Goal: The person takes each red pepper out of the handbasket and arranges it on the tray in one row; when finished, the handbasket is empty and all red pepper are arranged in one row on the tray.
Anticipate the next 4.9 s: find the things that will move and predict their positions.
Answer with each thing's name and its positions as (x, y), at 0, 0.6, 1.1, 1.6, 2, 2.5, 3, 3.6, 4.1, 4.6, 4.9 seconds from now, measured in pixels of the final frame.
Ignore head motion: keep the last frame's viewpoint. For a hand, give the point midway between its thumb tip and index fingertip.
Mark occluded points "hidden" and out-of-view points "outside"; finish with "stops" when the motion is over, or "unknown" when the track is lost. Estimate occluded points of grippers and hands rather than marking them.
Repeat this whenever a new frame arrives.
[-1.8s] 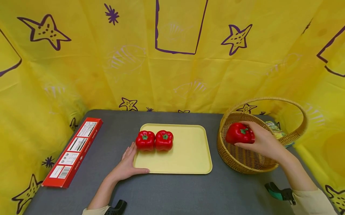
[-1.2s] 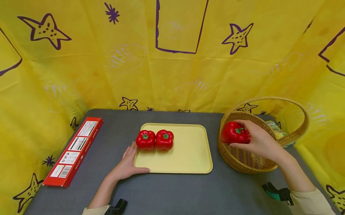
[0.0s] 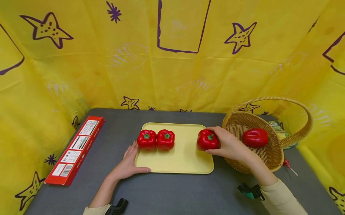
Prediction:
red bell pepper: (208, 140) (196, 142) (189, 143) (185, 141) stops
right hand: (205, 142) (194, 144) (187, 144) (182, 142) (181, 142) (184, 141) (195, 139) (213, 137) (226, 137) (237, 136) (243, 136)

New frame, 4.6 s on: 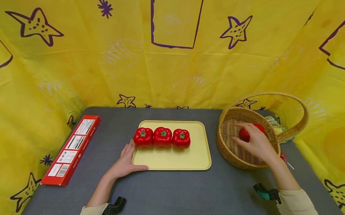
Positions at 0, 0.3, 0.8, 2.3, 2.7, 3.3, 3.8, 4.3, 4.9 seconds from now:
red bell pepper: (252, 133) (252, 133) (251, 133) (250, 133) (248, 133) (243, 133) (238, 132) (230, 132) (217, 135)
right hand: (234, 133) (239, 132) (248, 133) (253, 133) (251, 133) (247, 134) (242, 133) (233, 133) (220, 135)

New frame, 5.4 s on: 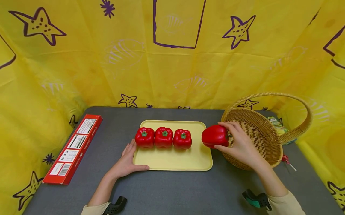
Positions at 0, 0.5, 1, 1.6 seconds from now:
red bell pepper: (215, 136) (209, 138) (203, 140) hidden
right hand: (216, 136) (207, 138) (200, 140) unknown

